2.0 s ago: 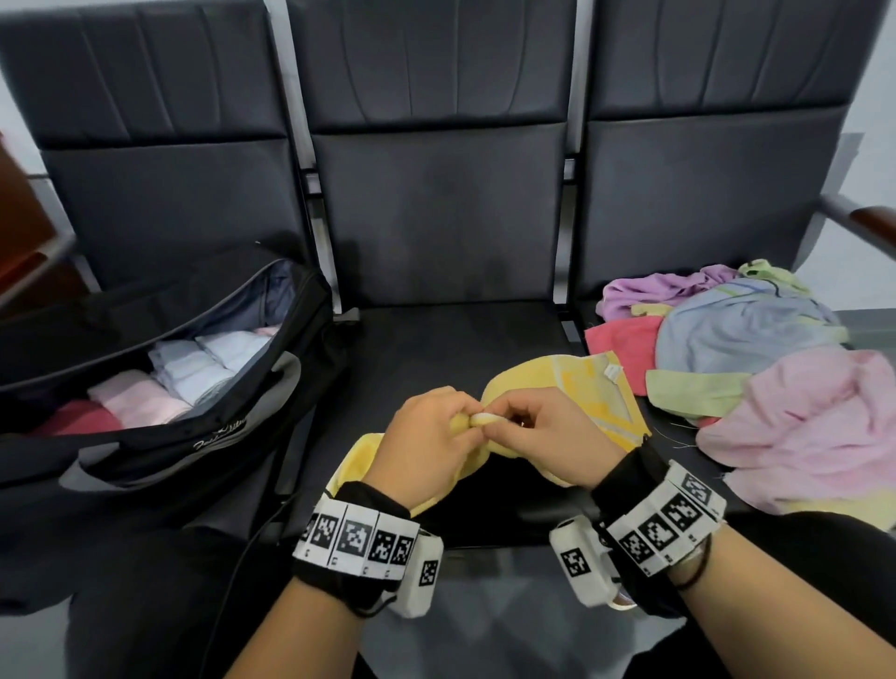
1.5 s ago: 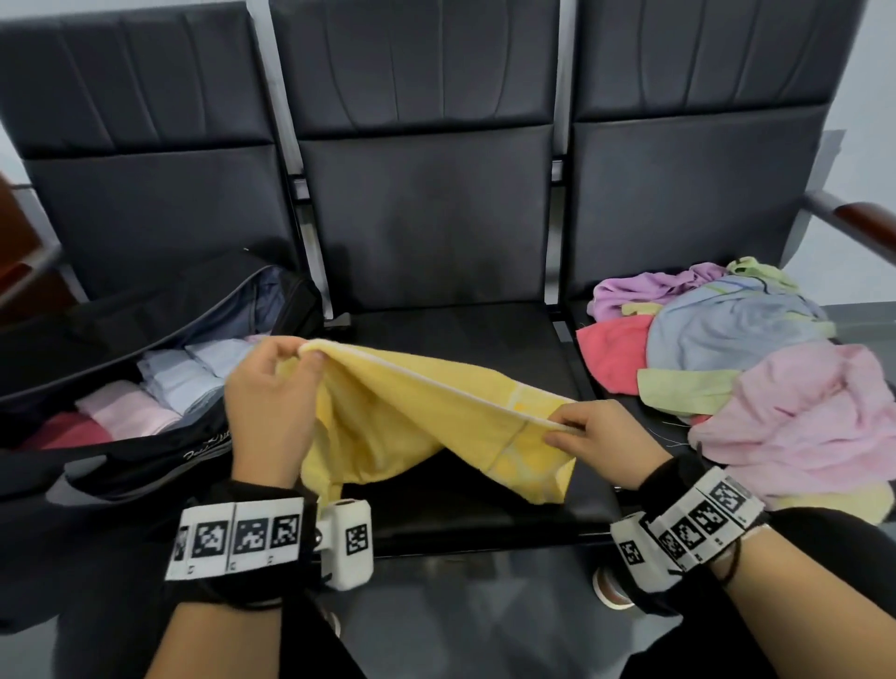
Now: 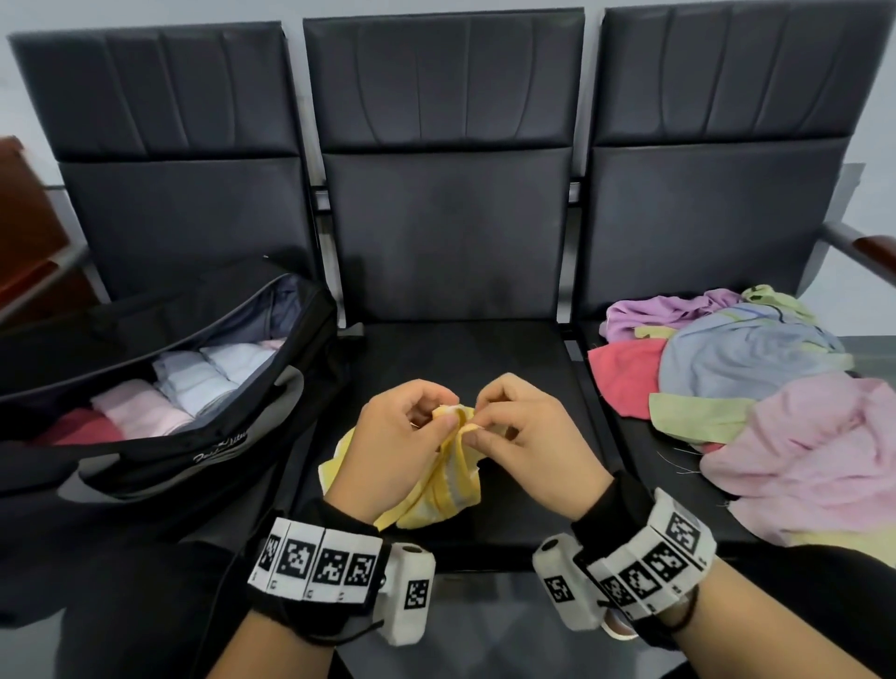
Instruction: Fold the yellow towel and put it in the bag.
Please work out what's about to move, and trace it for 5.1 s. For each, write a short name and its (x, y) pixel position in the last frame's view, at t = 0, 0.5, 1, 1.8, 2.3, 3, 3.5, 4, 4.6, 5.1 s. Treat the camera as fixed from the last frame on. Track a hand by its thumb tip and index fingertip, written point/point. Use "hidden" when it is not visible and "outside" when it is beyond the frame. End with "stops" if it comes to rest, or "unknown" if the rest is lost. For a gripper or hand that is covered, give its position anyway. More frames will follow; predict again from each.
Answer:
yellow towel: (440, 473) (442, 494) (433, 453) (420, 388) (442, 377) (444, 286) (456, 489) (458, 485) (458, 488) (481, 479)
left hand: (455, 414)/(461, 404) (468, 439)/(477, 423) (402, 400)/(416, 390) (236, 296)/(249, 276) (204, 291)/(222, 273) (261, 264)/(268, 250) (318, 472)/(326, 473) (336, 440)/(344, 439) (344, 477)/(353, 485) (379, 471)/(388, 459)
right hand: (464, 435)/(468, 441) (457, 437)/(464, 443) (497, 483)/(515, 480) (568, 338)/(571, 342) (641, 253)/(638, 233) (638, 235)/(629, 231) (588, 447)/(585, 452) (556, 406)/(553, 408) (549, 472)/(561, 479) (563, 441)/(554, 428)

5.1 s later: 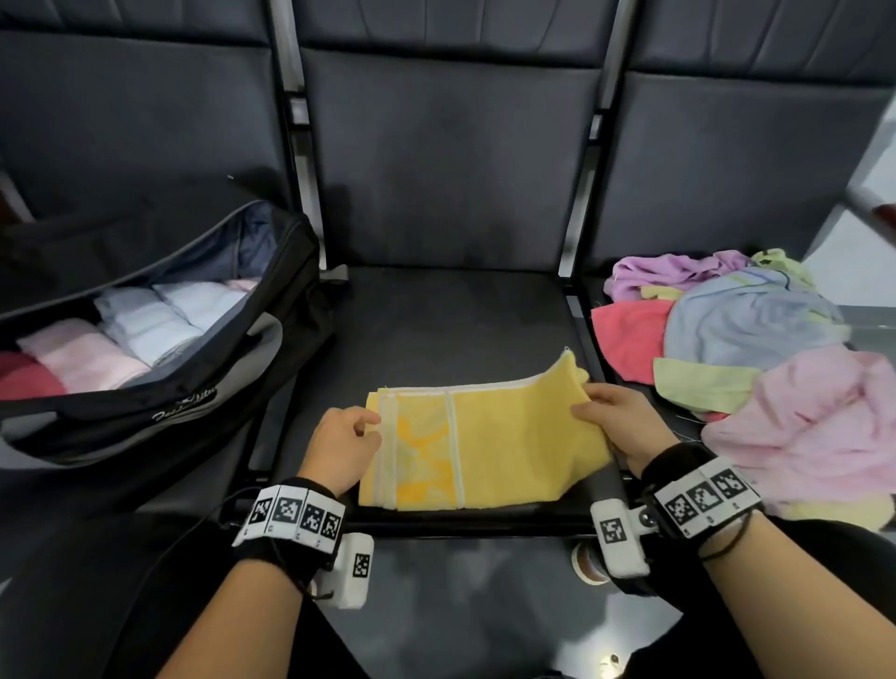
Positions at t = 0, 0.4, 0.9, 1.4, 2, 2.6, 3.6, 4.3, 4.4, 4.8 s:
yellow towel: (483, 445) (401, 455) (422, 441) (426, 436) (426, 434) (446, 444) (445, 452) (424, 424) (404, 410) (242, 327)
left hand: (370, 433)/(380, 420) (373, 425)/(384, 435) (367, 468)/(368, 423) (413, 479)/(418, 468) (398, 468)/(405, 460) (402, 446)/(391, 444) (397, 431)/(389, 430) (443, 441)/(437, 380) (429, 426)/(423, 376) (269, 318)/(265, 292)
right hand: (573, 409)/(564, 395) (404, 430)/(401, 406) (454, 501)/(436, 479) (480, 504)/(452, 493) (477, 501)/(451, 462) (497, 438)/(499, 440) (481, 435)/(497, 439) (432, 393)/(435, 364) (415, 375)/(410, 349) (260, 263)/(259, 237)

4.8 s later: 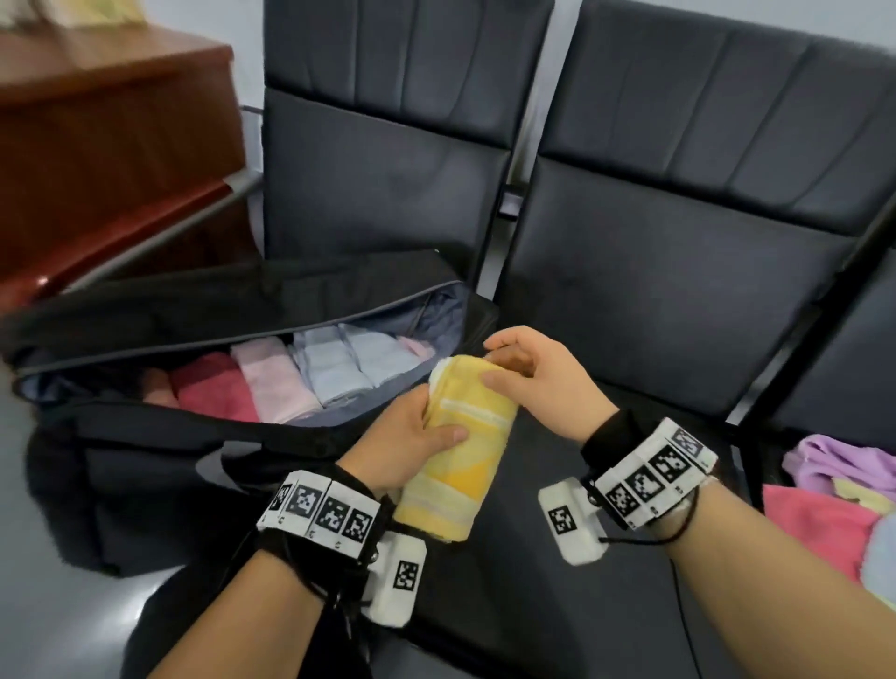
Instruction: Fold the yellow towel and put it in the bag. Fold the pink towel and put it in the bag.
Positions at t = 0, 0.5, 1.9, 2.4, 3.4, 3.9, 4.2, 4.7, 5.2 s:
yellow towel: (462, 448) (376, 368) (437, 340) (423, 335) stops
left hand: (469, 427)/(468, 396) (357, 352)/(367, 363) (428, 332)/(431, 328) (590, 367)/(604, 360) outside outside outside (599, 442)/(606, 445) (563, 496)/(534, 513)
right hand: (481, 376)/(484, 348) (455, 308)/(473, 283) (500, 299)/(493, 283) (700, 423)/(701, 386) outside outside outside (729, 514)/(756, 530) (650, 587)/(696, 602)

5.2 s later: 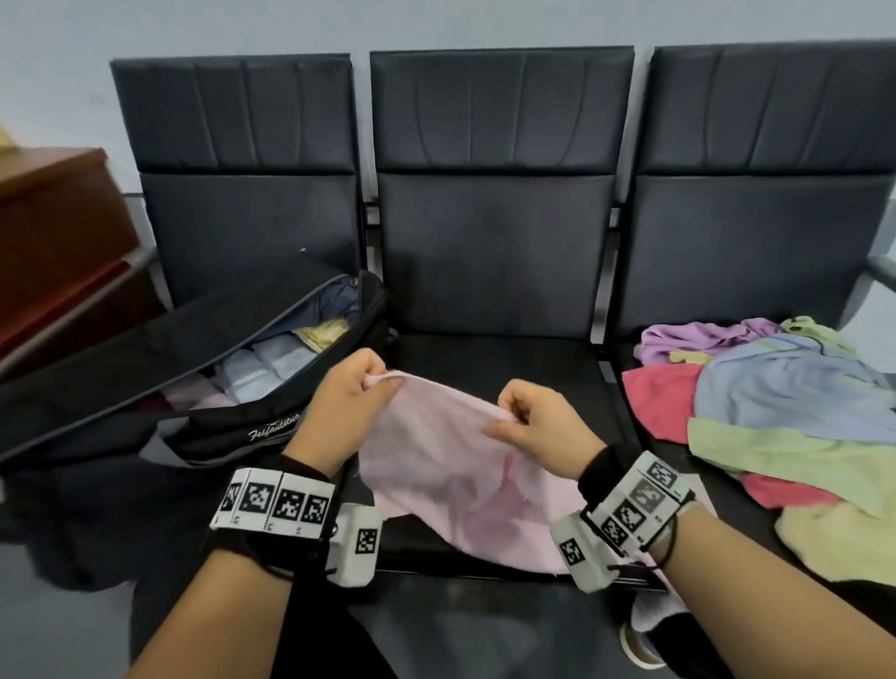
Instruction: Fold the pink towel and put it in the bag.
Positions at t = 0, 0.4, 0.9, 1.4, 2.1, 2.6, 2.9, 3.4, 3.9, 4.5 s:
light pink towel: (462, 476) (472, 463) (509, 501) (514, 506) (479, 403) (508, 468) (510, 478) (511, 488) (487, 477) (460, 435)
left hand: (395, 375)/(373, 389) (294, 350)/(278, 370) (474, 390)/(504, 369) (495, 418)/(499, 420) (413, 313)/(424, 321) (475, 401)/(493, 380) (501, 399)/(506, 392) (501, 412)/(519, 409) (465, 395)/(481, 392) (375, 349)/(387, 336)
right hand: (484, 427)/(510, 422) (568, 426)/(581, 430) (507, 407)/(506, 405) (513, 431)/(504, 431) (578, 372)/(568, 359) (538, 430)/(525, 433) (504, 413)/(499, 427) (493, 413)/(506, 420) (504, 456)/(528, 464) (574, 446)/(572, 441)

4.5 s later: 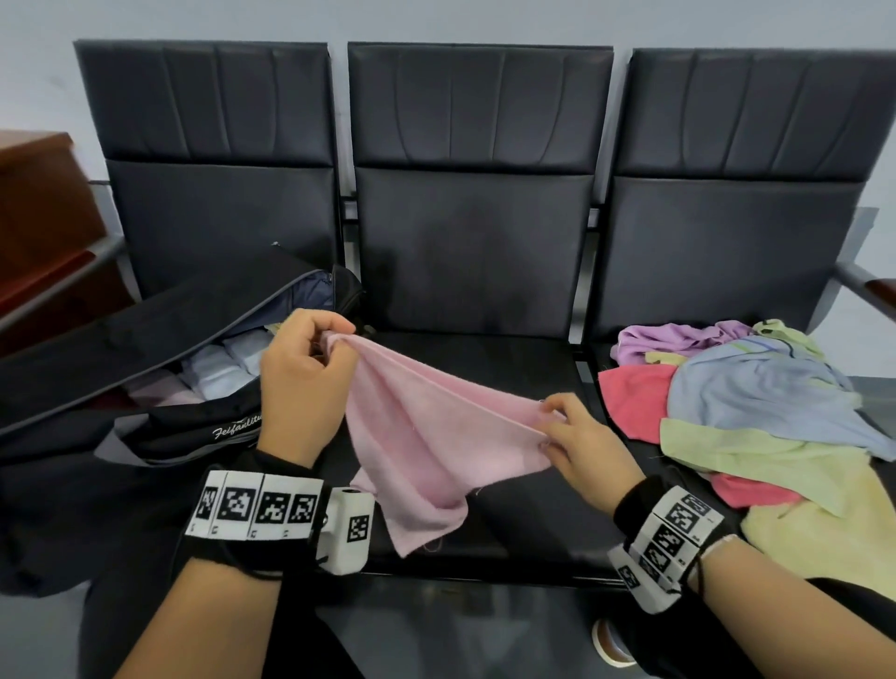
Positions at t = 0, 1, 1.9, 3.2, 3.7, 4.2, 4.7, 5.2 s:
light pink towel: (427, 434) (430, 444) (450, 392) (463, 368) (459, 509) (461, 486) (460, 493) (496, 489)
left hand: (337, 345)/(350, 331) (347, 326)/(366, 314) (258, 275)/(275, 257) (309, 344)/(321, 337) (333, 481)/(342, 477) (349, 436)/(364, 432) (356, 467)/(362, 463) (393, 478)/(401, 468)
right hand: (544, 446)/(542, 440) (549, 439)/(529, 442) (609, 320)/(610, 327) (623, 356)/(627, 366) (581, 466)/(587, 477) (558, 421)/(563, 430) (551, 463)/(561, 462) (588, 461)/(587, 466)

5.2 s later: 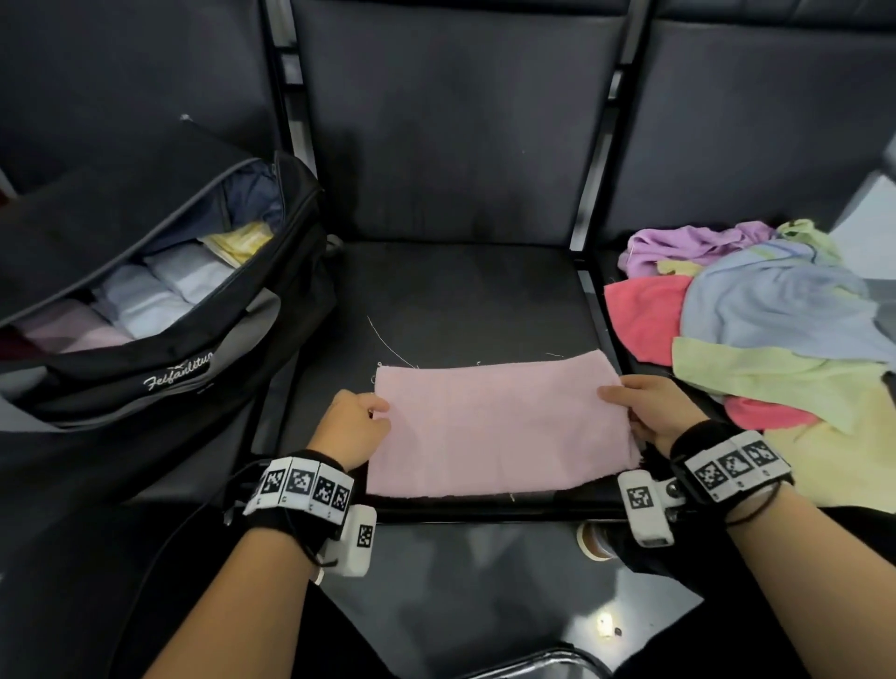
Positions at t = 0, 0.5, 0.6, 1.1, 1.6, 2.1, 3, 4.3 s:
light pink towel: (497, 427) (429, 438) (428, 432) (429, 425) (436, 419) (434, 412) (463, 430) (440, 428)
left hand: (379, 420)/(387, 407) (387, 400)/(398, 414) (397, 417)/(400, 415) (380, 428)/(382, 386) (401, 440)/(425, 431) (416, 448)/(428, 440) (413, 428)/(402, 432) (443, 441)/(449, 395)
right hand: (600, 392)/(598, 397) (423, 395)/(428, 375) (437, 407)/(440, 386) (458, 443)/(444, 423) (476, 494)/(447, 472) (474, 449)/(459, 432) (509, 412)/(511, 407) (449, 407)/(438, 387)

